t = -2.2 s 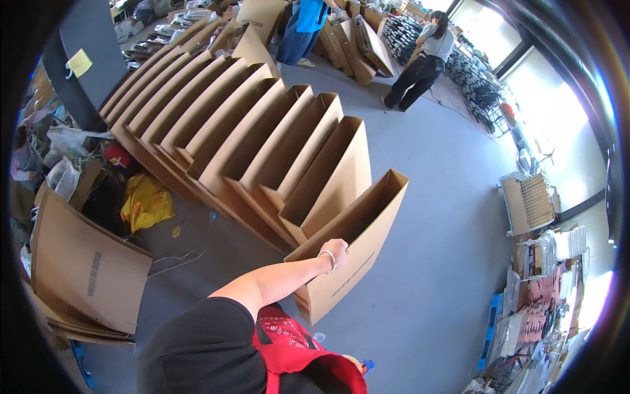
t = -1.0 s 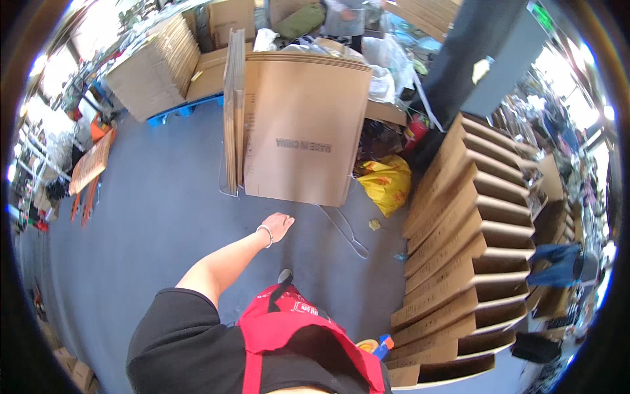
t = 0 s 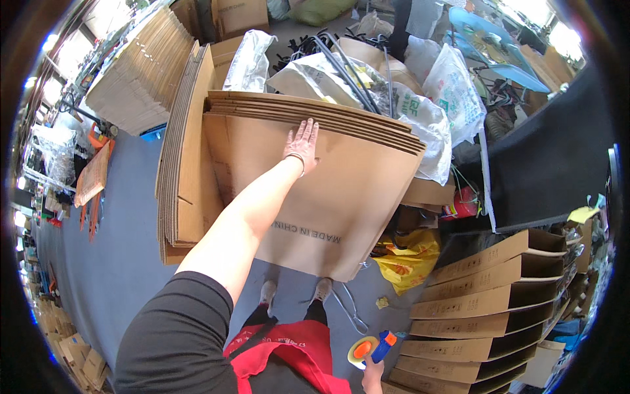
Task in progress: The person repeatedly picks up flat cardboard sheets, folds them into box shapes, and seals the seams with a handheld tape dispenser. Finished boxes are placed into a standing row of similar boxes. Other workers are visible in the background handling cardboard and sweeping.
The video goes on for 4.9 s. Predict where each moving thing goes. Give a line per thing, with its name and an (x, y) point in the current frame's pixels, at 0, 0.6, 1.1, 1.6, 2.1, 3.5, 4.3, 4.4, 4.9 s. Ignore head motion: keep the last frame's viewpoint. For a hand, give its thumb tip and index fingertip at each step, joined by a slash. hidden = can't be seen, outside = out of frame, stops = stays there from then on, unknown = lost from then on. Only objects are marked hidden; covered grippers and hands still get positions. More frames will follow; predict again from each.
foldable brown cardboard box: (310, 197) (326, 238) (284, 311) (265, 312) (274, 307) (279, 372) (289, 365) (293, 368) (324, 352)
blue and orange tape dispenser: (372, 349) (388, 390) outside outside outside outside outside outside outside
left hand: (319, 157)/(315, 123) (344, 251)/(338, 248) outside/(281, 387) (154, 289)/(141, 278) (154, 273)/(155, 265) (214, 371)/(230, 359) (238, 390)/(248, 377) (247, 383)/(258, 381) outside/(286, 387)
right hand: (366, 354)/(371, 352) outside outside outside outside outside outside outside outside

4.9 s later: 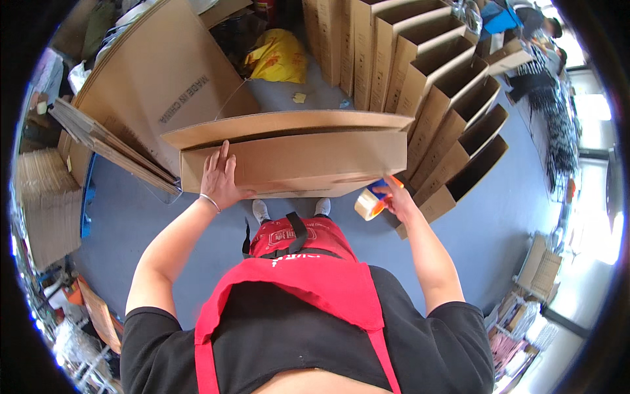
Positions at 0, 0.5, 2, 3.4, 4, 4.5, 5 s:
foldable brown cardboard box: (292, 158) (288, 202) (254, 216) (266, 191) (260, 188) (274, 188) (260, 191)
blue and orange tape dispenser: (376, 198) (375, 118) (328, 157) (368, 199) (349, 193) (336, 179) (333, 177)
left hand: (251, 194)/(235, 154) (273, 234)/(261, 193) (229, 271)/(226, 237) (336, 154)/(332, 158) (298, 126)/(300, 129) (293, 127)/(285, 130) (301, 154)/(282, 112)
right hand: (386, 178)/(378, 192) (381, 140)/(378, 137) (349, 161)/(341, 147) (380, 206)/(390, 189) (353, 224)/(358, 194) (344, 204)/(339, 177) (339, 201)/(337, 175)

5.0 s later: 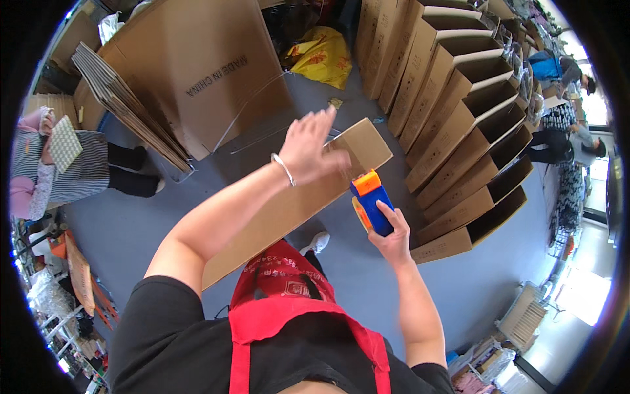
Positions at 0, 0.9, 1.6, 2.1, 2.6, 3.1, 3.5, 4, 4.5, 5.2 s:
foldable brown cardboard box: (290, 202) (293, 201) (317, 195) (317, 195) (314, 197) (302, 189) (288, 185) (270, 214) stops
blue and orange tape dispenser: (371, 203) (360, 211) (434, 172) (417, 146) (410, 143) (434, 142) (420, 185) (321, 256) (301, 255) (305, 251)
left hand: (342, 170)/(329, 119) (333, 202)/(340, 149) (396, 170)/(402, 174) (368, 172)/(366, 175) (375, 158)/(377, 138) (391, 182)/(377, 174) (408, 173)/(407, 157) (308, 216)/(312, 224) (268, 168)/(269, 178) (258, 184)/(251, 152)
right hand: (371, 229)/(377, 203) (356, 217)/(359, 194) (455, 194)/(443, 169) (443, 151)/(422, 145) (434, 147)/(413, 142) (431, 158)/(421, 155) (418, 203)/(425, 177) (320, 287)/(325, 263) (299, 288)/(302, 263) (303, 277)/(306, 254)

